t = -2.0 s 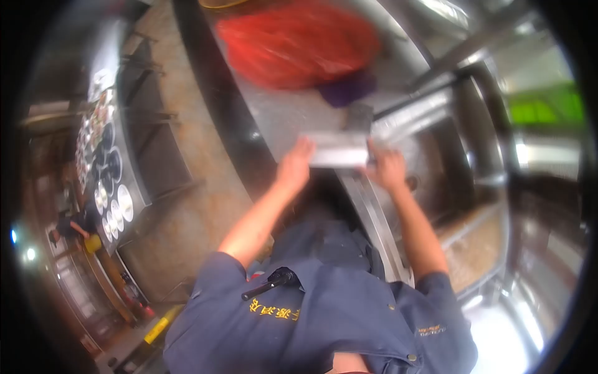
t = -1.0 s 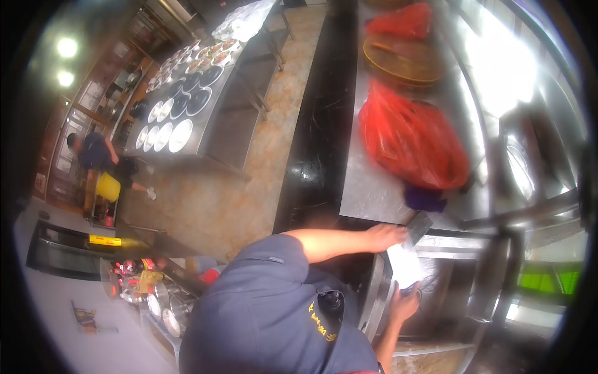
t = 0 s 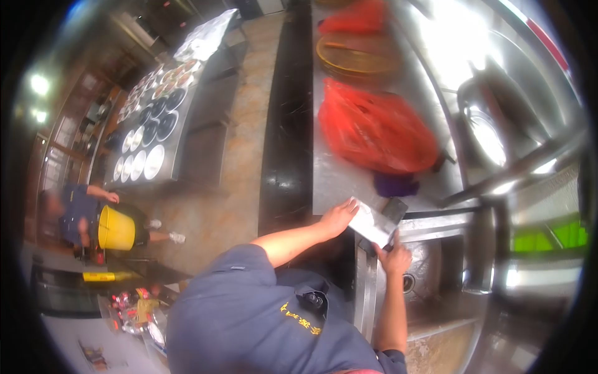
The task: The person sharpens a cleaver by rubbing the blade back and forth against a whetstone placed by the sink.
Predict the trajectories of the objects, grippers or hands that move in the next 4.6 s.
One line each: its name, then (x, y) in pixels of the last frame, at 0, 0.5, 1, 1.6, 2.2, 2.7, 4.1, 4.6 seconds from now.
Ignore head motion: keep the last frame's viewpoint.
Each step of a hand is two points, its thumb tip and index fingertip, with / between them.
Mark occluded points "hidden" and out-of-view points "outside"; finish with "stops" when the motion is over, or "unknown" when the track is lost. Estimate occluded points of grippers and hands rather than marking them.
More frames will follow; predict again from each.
steel cleaver: (372, 223) (380, 254) (365, 241) (370, 217) (381, 252) (372, 223) (391, 237) (362, 232)
left hand: (347, 217)/(357, 206) (366, 238)/(378, 233) (343, 232)/(353, 223) (346, 212)/(354, 203) (367, 236)/(378, 230) (350, 214)/(359, 205) (369, 217)/(382, 213) (326, 224)/(343, 214)
right hand: (375, 246)/(400, 232) (376, 279)/(401, 274) (369, 265)/(394, 250) (374, 240)/(398, 224) (377, 276)/(403, 271) (374, 246)/(399, 234) (388, 257)/(414, 254) (366, 256)/(390, 236)

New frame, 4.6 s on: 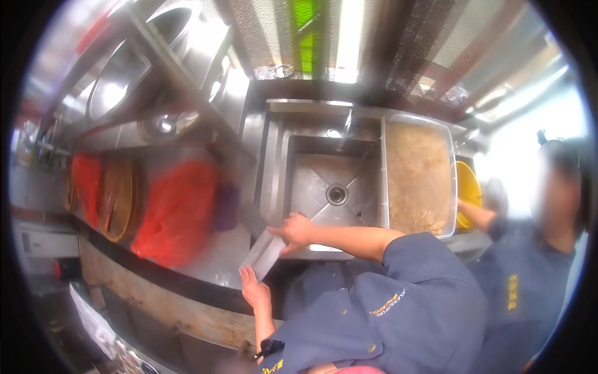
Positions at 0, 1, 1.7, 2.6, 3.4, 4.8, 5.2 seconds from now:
steel cleaver: (263, 254) (263, 216) (260, 253) (275, 225) (260, 251) (248, 240) (250, 243)
left hand: (254, 284)/(246, 268) (241, 237)/(241, 218) (252, 281)/(245, 265) (252, 244)/(251, 227) (255, 274)/(244, 264) (241, 262)/(233, 252) (240, 265)/(234, 256)
right hand: (285, 255)/(270, 228) (284, 227)/(290, 198) (278, 251)/(265, 224) (294, 235)/(297, 207) (284, 251)/(268, 224) (270, 240)/(259, 213) (270, 244)/(258, 217)

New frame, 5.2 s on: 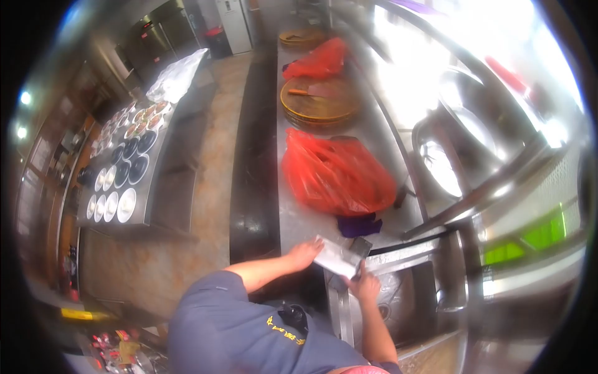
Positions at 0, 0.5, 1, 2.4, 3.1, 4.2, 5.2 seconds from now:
steel cleaver: (337, 259) (365, 274) (361, 271) (353, 291) (339, 257) (353, 286) (343, 254)
left hand: (312, 253)/(320, 245) (349, 261)/(359, 256) (340, 259)/(350, 252) (334, 276)/(347, 273) (309, 257)/(322, 246) (341, 270)/(349, 267) (321, 251)/(327, 244)
right hand: (342, 277)/(364, 261) (360, 296)/(385, 291) (362, 291)/(386, 278) (345, 313)/(371, 308) (348, 274)/(366, 255) (351, 304)/(376, 299) (346, 275)/(369, 260)

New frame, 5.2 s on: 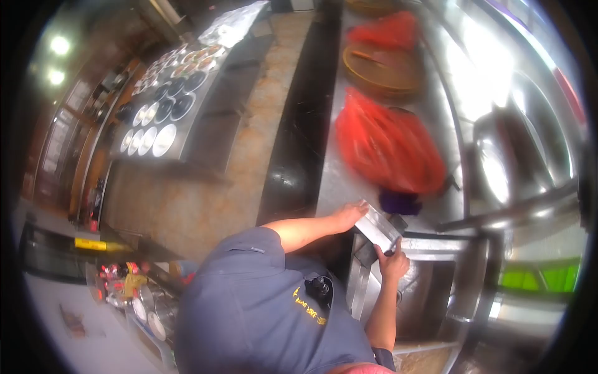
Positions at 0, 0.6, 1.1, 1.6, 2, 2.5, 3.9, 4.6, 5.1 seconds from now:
steel cleaver: (377, 228) (379, 266) (368, 252) (366, 239) (378, 261) (388, 250) (391, 254) (364, 239) (378, 233)
left hand: (356, 219)/(364, 213) (364, 246)/(381, 246) (349, 237)/(360, 232) (334, 224)/(354, 220) (358, 237)/(376, 240) (367, 227)/(386, 228) (377, 232)/(391, 232) (339, 228)/(352, 221) (351, 219)/(367, 215)
right hand: (375, 250)/(401, 241) (369, 287)/(393, 289) (364, 275)/(392, 264) (365, 259)/(392, 247) (364, 279)/(391, 281) (379, 269)/(403, 270) (381, 271)/(405, 276) (364, 261)/(392, 247) (376, 251)/(403, 243)

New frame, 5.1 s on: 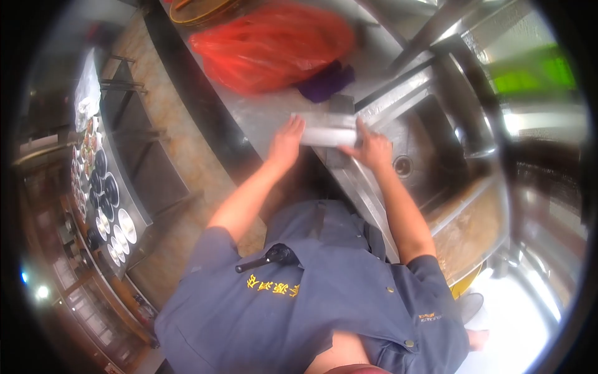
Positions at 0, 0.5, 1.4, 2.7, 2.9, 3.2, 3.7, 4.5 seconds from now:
steel cleaver: (328, 130) (362, 131) (322, 130) (356, 137) (336, 156) (328, 150) (332, 115) (339, 136)
left hand: (292, 140)/(303, 123) (323, 129)/(343, 117) (286, 146)/(295, 128) (313, 140)/(330, 124) (297, 164)/(309, 147) (291, 167)/(299, 144) (315, 153)/(287, 124) (316, 140)/(314, 102)
right hand: (342, 148)/(362, 118) (367, 156)/(394, 140) (339, 146)/(352, 112) (363, 163)/(389, 142) (347, 180)/(368, 153) (345, 167)/(359, 135) (352, 138)/(374, 109) (329, 164)/(360, 171)

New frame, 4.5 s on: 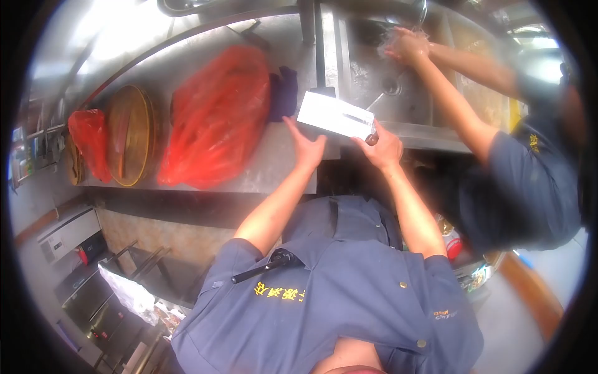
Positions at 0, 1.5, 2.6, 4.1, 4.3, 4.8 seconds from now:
steel cleaver: (336, 116) (327, 149) (307, 129) (311, 134) (306, 125) (323, 118)
large red plastic bag: (220, 119) (220, 119) (220, 119) (220, 119) (220, 119) (197, 114)
left hand: (327, 137)/(293, 117) (291, 158)/(299, 141) (278, 153)/(280, 134) (285, 153)/(289, 134) (279, 150)/(283, 131) (216, 140)/(225, 118)
right hand: (354, 140)/(376, 120) (347, 165)/(358, 136) (328, 137)/(332, 107) (332, 145)/(340, 114) (328, 133)/(329, 101) (348, 148)/(343, 145)

